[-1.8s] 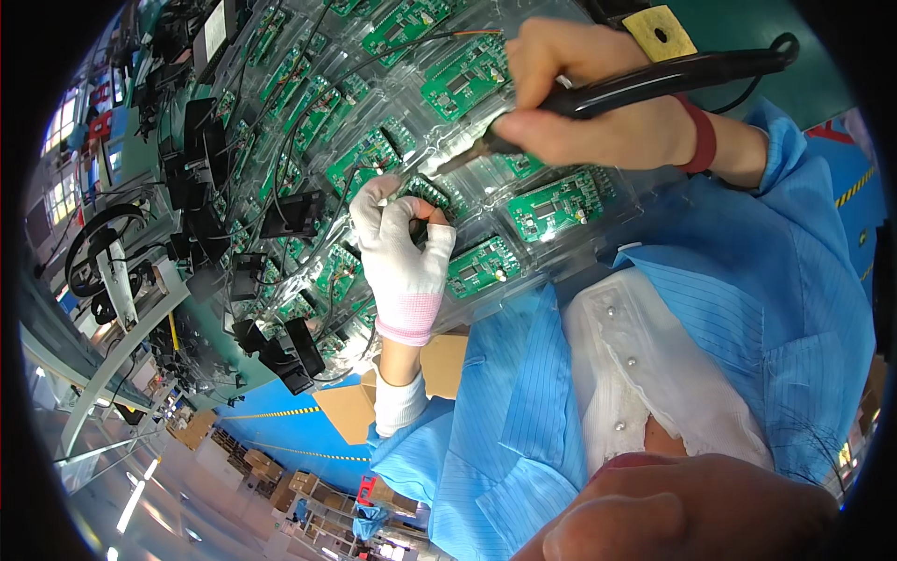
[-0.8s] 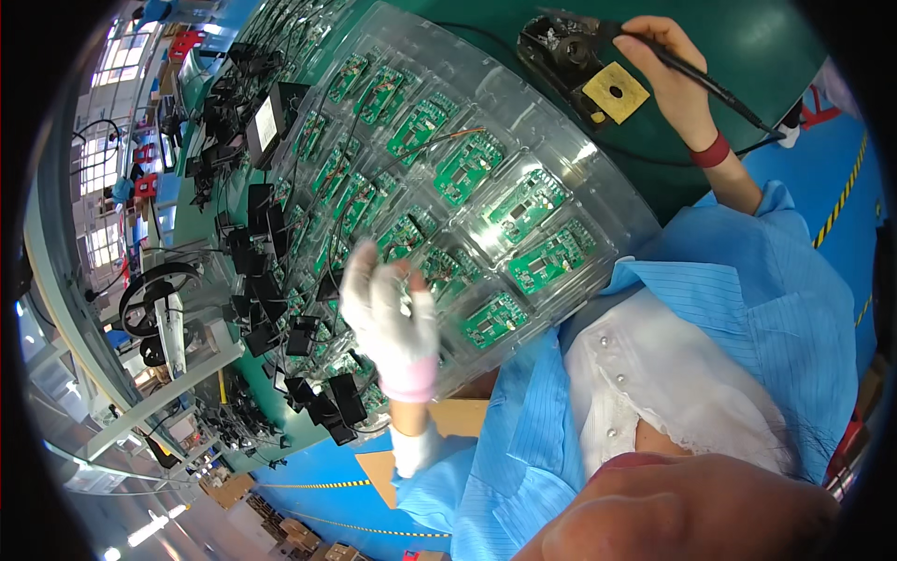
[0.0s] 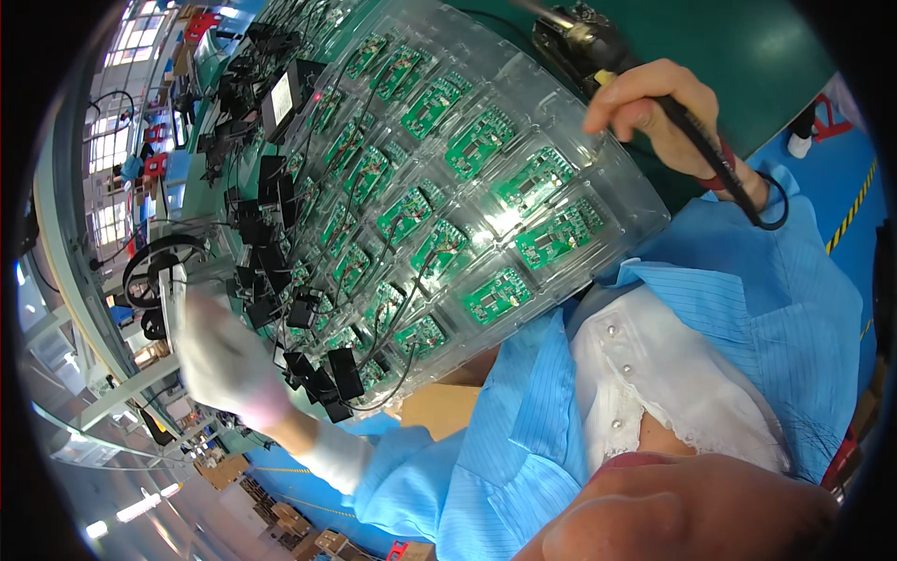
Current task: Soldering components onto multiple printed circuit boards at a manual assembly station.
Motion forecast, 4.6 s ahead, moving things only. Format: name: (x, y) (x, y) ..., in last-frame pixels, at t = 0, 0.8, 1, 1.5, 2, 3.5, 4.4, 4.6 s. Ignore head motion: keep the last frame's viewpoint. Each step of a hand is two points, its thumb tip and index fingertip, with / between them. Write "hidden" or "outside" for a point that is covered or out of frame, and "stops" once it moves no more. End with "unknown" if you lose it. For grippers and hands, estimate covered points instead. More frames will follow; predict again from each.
black soldering iron: (648, 93) (547, 191) (540, 237) (567, 204) (558, 198) (557, 194) (561, 221) (559, 212)
black cable with small black box and colored wire ends: (231, 337) (414, 344) (425, 328) (451, 324) (453, 318) (451, 312) (278, 440) (285, 453)
left hand: (209, 305)/(195, 288) (379, 334)/(384, 327) (410, 318)/(408, 305) (507, 267)/(496, 256) (513, 250)/(505, 246) (503, 250)/(504, 241) (208, 442)/(199, 425) (193, 505)/(180, 501)
right hand: (628, 118)/(606, 100) (515, 240)/(508, 223) (527, 256)/(524, 259) (536, 244)/(536, 226) (534, 243)/(532, 223) (534, 242)/(533, 216) (535, 269)/(548, 254) (537, 262)/(534, 239)

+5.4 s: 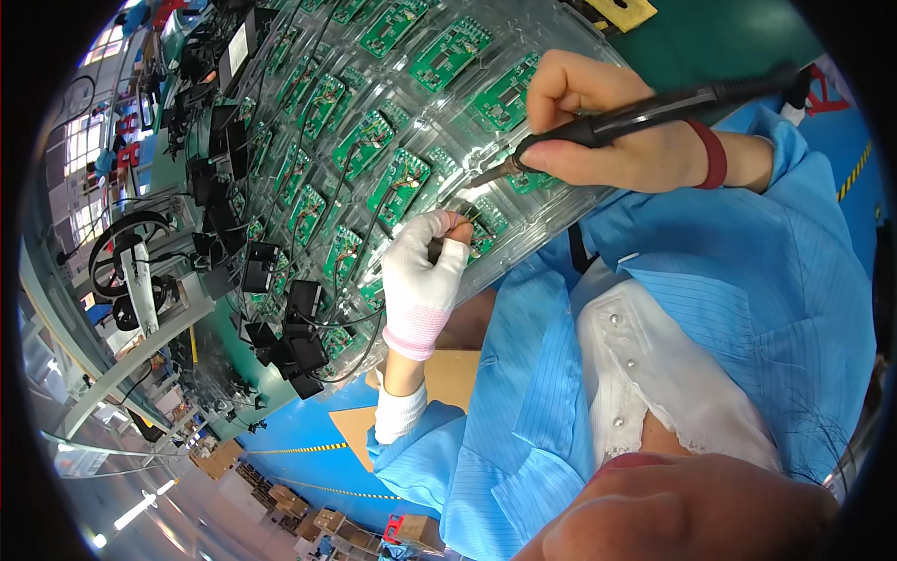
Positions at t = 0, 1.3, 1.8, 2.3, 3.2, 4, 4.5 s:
black soldering iron: (610, 126) (590, 144) hidden hidden (598, 137) (598, 152) (593, 153)
left hand: (458, 241)/(456, 226) (462, 252)/(452, 243) stops
right hand: (536, 163)/(535, 140) (526, 199)/(540, 176) unknown

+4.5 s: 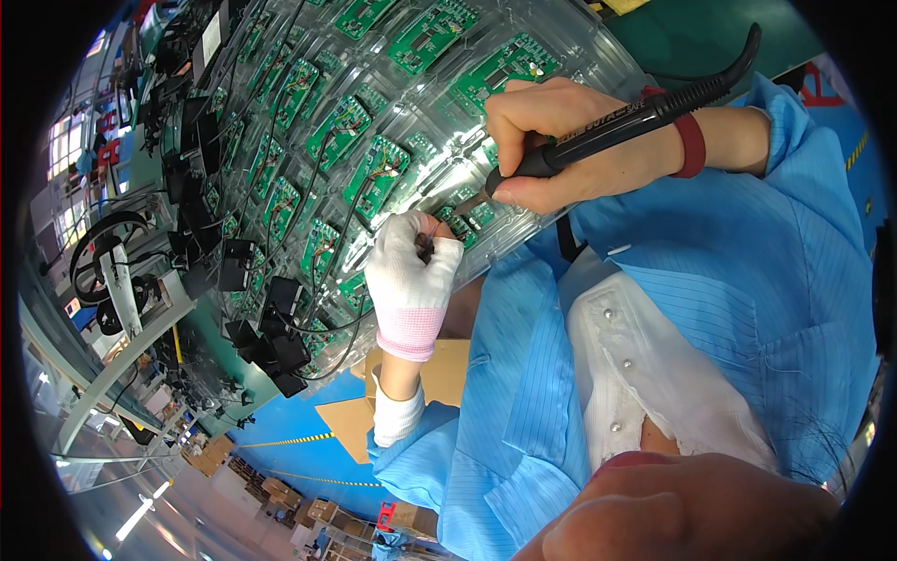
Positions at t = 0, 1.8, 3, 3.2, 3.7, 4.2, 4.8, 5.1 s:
black soldering iron: (591, 137) hidden (591, 138) (591, 139) (610, 110) (593, 109) (595, 108) (600, 107)

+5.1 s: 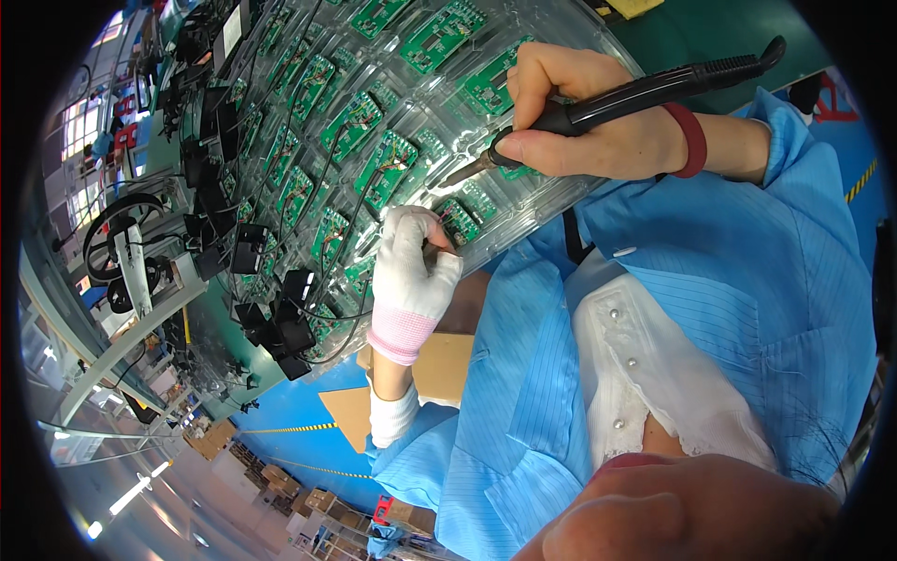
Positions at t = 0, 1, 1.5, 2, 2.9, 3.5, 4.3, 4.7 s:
black soldering iron: (605, 109) (610, 153) (610, 153) (608, 157) (612, 129) (609, 131) (605, 142) (603, 147)
left hand: (444, 243)/(446, 231) (463, 245)/(451, 238) (463, 245)/(451, 240) (462, 247)/(451, 239) (458, 251)/(449, 240) (463, 240)/(452, 236) stops
right hand: (516, 152)/(539, 130) (528, 202)/(548, 182) (529, 202)/(546, 186) (529, 204)/(546, 188) (531, 186)/(551, 163) (529, 183)/(547, 164) (528, 191)/(545, 174) (528, 195)/(545, 178)

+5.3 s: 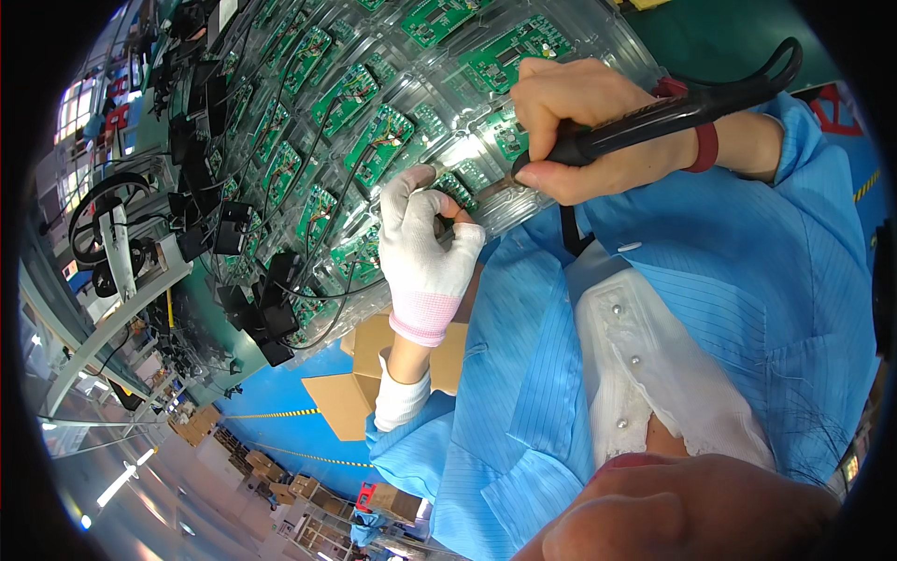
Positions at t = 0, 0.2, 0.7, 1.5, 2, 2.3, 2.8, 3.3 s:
black soldering iron: (624, 132) (626, 117) (769, 27) (620, 204) (611, 202) (613, 200) (626, 196) (747, 13)
right hand: (536, 174)/(561, 158) (543, 154)/(561, 136) outside/(753, 9) (566, 202)/(579, 200) (568, 203)/(577, 199) (566, 204)/(580, 199) (574, 200)/(590, 194) outside/(743, 5)

